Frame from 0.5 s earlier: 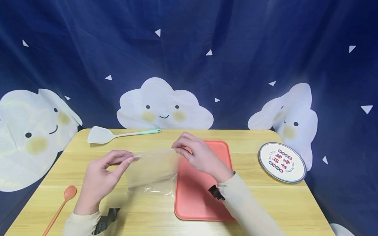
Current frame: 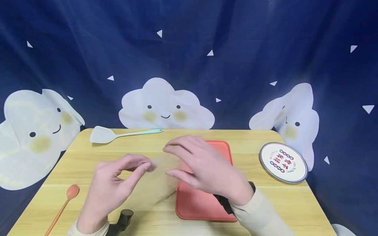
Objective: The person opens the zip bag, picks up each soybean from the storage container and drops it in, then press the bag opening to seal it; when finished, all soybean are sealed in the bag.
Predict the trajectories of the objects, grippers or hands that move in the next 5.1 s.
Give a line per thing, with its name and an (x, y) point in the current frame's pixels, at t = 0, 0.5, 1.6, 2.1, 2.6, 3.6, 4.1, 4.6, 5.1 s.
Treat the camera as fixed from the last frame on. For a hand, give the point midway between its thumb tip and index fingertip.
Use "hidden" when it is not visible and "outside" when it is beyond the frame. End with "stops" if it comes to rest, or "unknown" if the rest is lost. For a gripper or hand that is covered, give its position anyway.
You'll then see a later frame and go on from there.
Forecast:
clear plastic zip bag with soybeans: (158, 180) (178, 182) (179, 173) (181, 170) stops
left hand: (149, 165) (160, 166) (157, 156) (155, 152) (154, 150) (149, 150) (147, 149) (146, 148) (142, 149)
right hand: (165, 161) (165, 168) (180, 156) (190, 154) (197, 152) (209, 153) (212, 151) stops

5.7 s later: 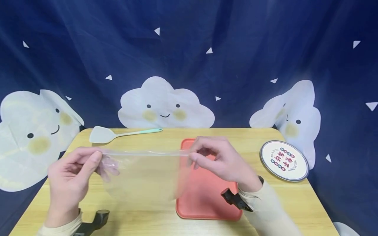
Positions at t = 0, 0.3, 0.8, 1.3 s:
clear plastic zip bag with soybeans: (146, 179) (138, 183) (147, 176) (150, 178)
left hand: (101, 154) (110, 143) (128, 144) (133, 148)
right hand: (189, 159) (168, 152) (170, 147) (173, 149)

